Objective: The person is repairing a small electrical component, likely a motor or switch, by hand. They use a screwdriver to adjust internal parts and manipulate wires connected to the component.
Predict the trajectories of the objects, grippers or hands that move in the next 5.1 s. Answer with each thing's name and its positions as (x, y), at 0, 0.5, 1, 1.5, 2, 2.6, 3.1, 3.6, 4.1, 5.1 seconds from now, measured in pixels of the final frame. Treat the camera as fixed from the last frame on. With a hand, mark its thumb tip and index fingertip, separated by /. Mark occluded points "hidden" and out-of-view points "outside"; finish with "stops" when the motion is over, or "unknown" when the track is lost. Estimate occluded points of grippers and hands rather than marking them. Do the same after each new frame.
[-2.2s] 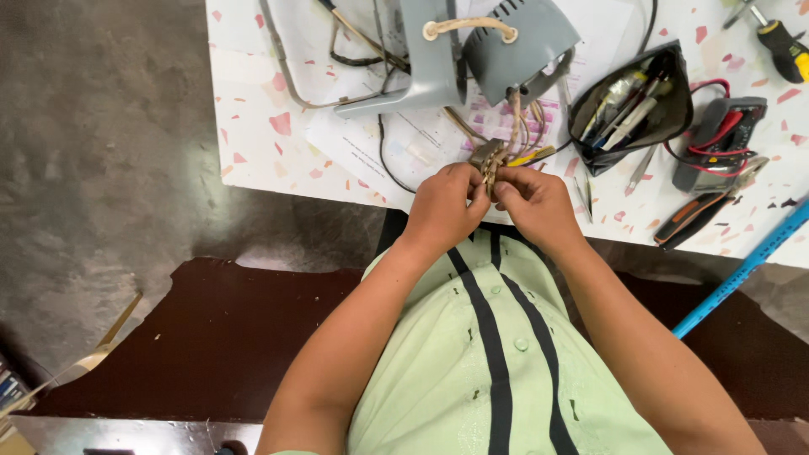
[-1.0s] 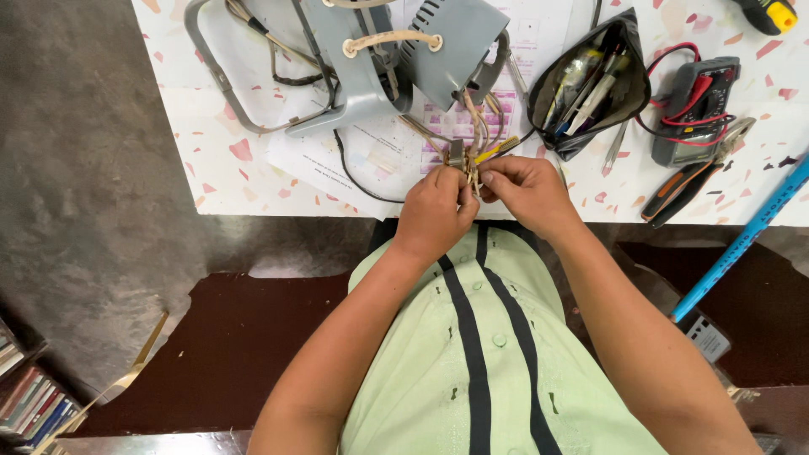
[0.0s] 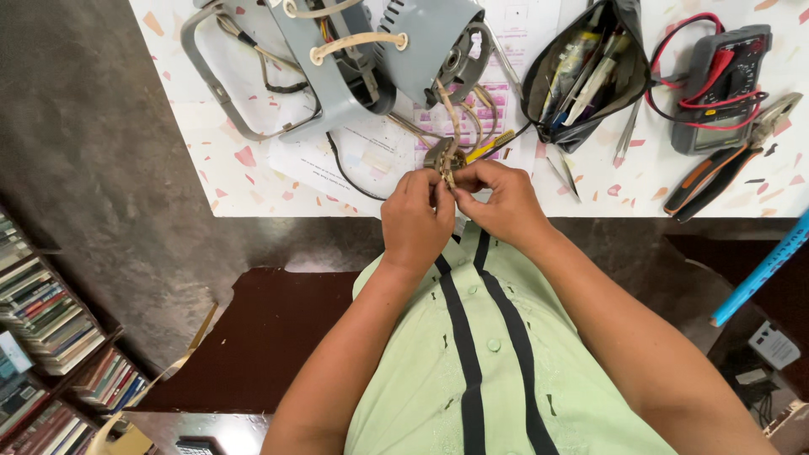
small motor stator with wires: (444, 161) (440, 167) (443, 165) (437, 168) (442, 169) (443, 155) (454, 160) (454, 168) stops
left hand: (440, 184)/(439, 184) (427, 195)/(423, 190) (419, 189)/(419, 184) (411, 182)/(412, 178) (423, 187)/(423, 185) (434, 175)/(433, 173) (463, 188)/(443, 165) (458, 190)/(443, 159) (472, 168)/(461, 157) (456, 181)/(442, 159)
right hand: (454, 192)/(453, 177) (444, 196)/(446, 186) (447, 195)/(440, 183) (438, 211)/(432, 210) (453, 199)/(452, 180) (459, 170)/(450, 158) (481, 173)/(473, 150) (481, 165)/(469, 152) (608, 172)/(603, 177) (539, 121)/(530, 113)

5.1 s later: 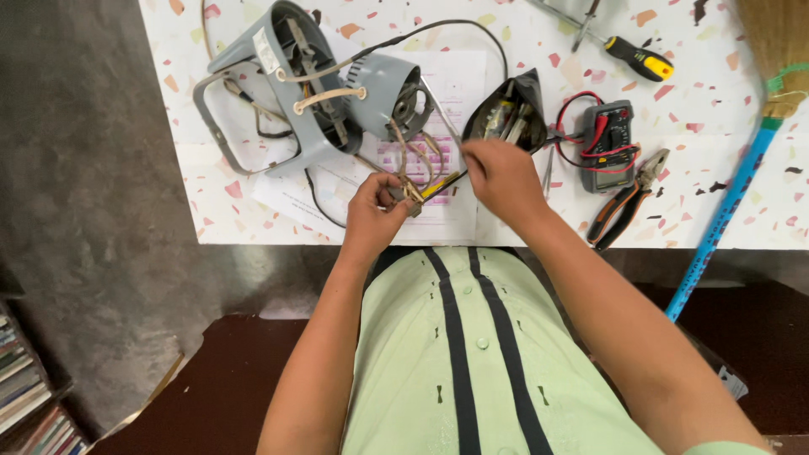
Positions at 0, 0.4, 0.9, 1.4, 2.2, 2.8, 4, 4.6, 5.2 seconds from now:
thin silver precision screwdriver: (441, 111) (436, 96) (483, 157) (459, 162) (457, 197) (454, 197) (459, 190) (456, 198) (457, 209)
right hand: (467, 157)/(460, 151) (461, 124)/(456, 115) (453, 173)/(458, 168) (420, 179)/(427, 170) (420, 194)/(429, 190) (424, 192)/(430, 190) (425, 186)/(431, 184) (422, 192)/(430, 187) (424, 193)/(431, 194)

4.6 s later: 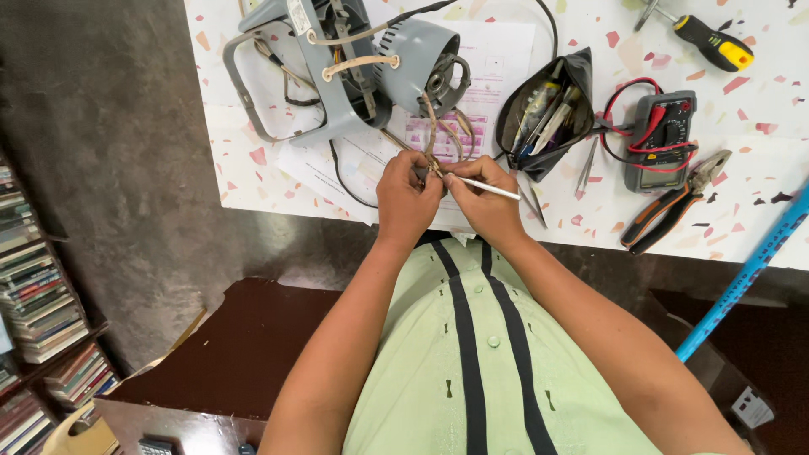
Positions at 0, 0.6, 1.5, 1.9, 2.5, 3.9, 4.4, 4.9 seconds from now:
thin silver precision screwdriver: (483, 186) (483, 197) (480, 198) (497, 181) (517, 179) (485, 194) stops
left hand: (432, 176)/(426, 165) (432, 174)/(427, 165) (430, 173)/(427, 164) (425, 168)/(426, 162) (421, 166)/(428, 166) (434, 156)/(445, 156) (438, 154)/(443, 153) (430, 159)/(430, 155)
right hand: (447, 176)/(456, 172) (449, 177)/(456, 179) (448, 176)/(458, 183) (457, 166)/(467, 168) (475, 168)/(480, 165) (455, 182)/(459, 173) stops

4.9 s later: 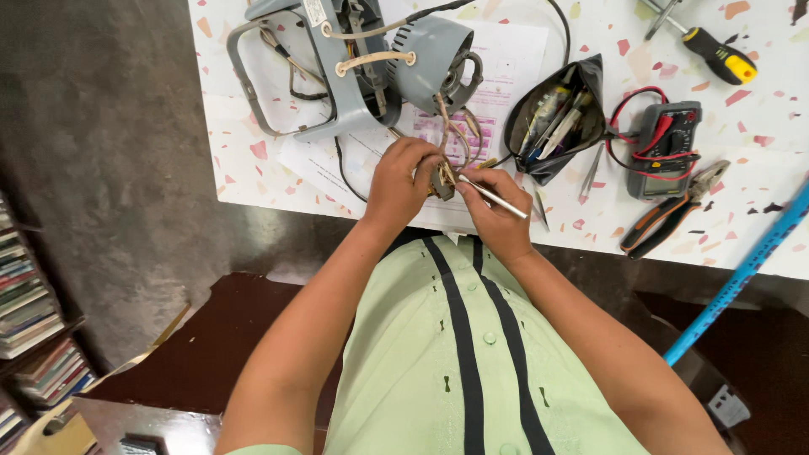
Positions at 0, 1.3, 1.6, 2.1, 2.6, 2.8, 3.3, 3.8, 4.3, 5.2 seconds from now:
thin silver precision screwdriver: (492, 196) (474, 191) (470, 188) (470, 189) (467, 193) (475, 161) (473, 158) (468, 157) (490, 172) (468, 172)
left hand: (441, 158)/(440, 154) (464, 202)/(433, 140) (464, 202)/(433, 143) (467, 203)/(435, 144) (461, 202)/(436, 145) (462, 198)/(434, 143) (456, 205)/(435, 143) (448, 208)/(440, 143) (443, 185)/(435, 144) (441, 188)/(430, 140)
right hand: (461, 180)/(471, 173) (476, 198)/(466, 179) (473, 199)/(463, 180) (474, 199)/(465, 181) (473, 193)/(461, 178) (477, 174)/(469, 163) (462, 175)/(461, 169) (464, 172)/(459, 174) (467, 178)/(459, 165) (462, 182)/(463, 181)

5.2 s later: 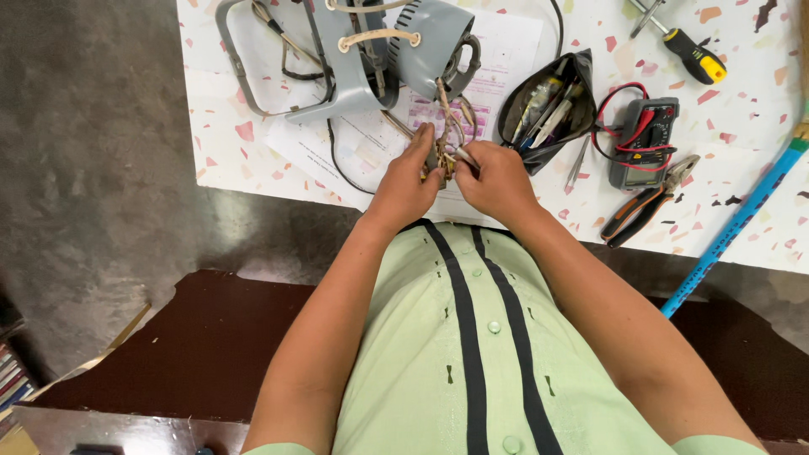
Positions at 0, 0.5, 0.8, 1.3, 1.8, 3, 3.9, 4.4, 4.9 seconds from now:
thin silver precision screwdriver: (466, 155) (476, 149) (483, 152) (480, 161) (483, 162) (459, 148) (458, 147) (448, 138) (446, 134)
left hand: (441, 170)/(431, 121) (438, 168)/(428, 121) (439, 168)/(429, 120) (435, 167)/(427, 122) (436, 169)/(428, 122) (441, 169)/(429, 121) (441, 166)/(430, 137) stops
right hand: (461, 166)/(461, 165) (470, 156)/(467, 159) (469, 163)/(465, 157) (467, 172)/(464, 162) (470, 174)/(468, 165) (453, 157)/(456, 159) (455, 154)/(445, 147) (454, 144)/(450, 136) (447, 142)/(443, 137)

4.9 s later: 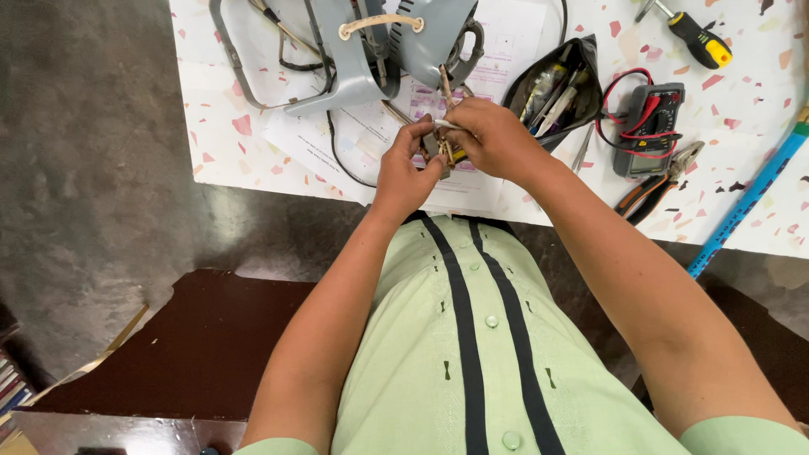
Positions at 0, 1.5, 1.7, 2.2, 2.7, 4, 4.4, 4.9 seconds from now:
thin silver precision screwdriver: (449, 125) (487, 159) (485, 158) (471, 162) (481, 143) (498, 129) (476, 149) (470, 142)
left hand: (443, 159)/(432, 127) (443, 161)/(438, 117) (443, 163)/(437, 119) (436, 162)/(429, 114) (448, 161)/(437, 111) (432, 143)/(440, 133) (438, 140)/(448, 129) (440, 140)/(450, 129)
right hand: (450, 134)/(446, 129) (455, 170)/(459, 161) (452, 172)/(458, 164) (456, 170)/(455, 160) (475, 155)/(474, 155) (472, 141)/(462, 138) (456, 160)/(451, 153) (454, 152)/(448, 144)

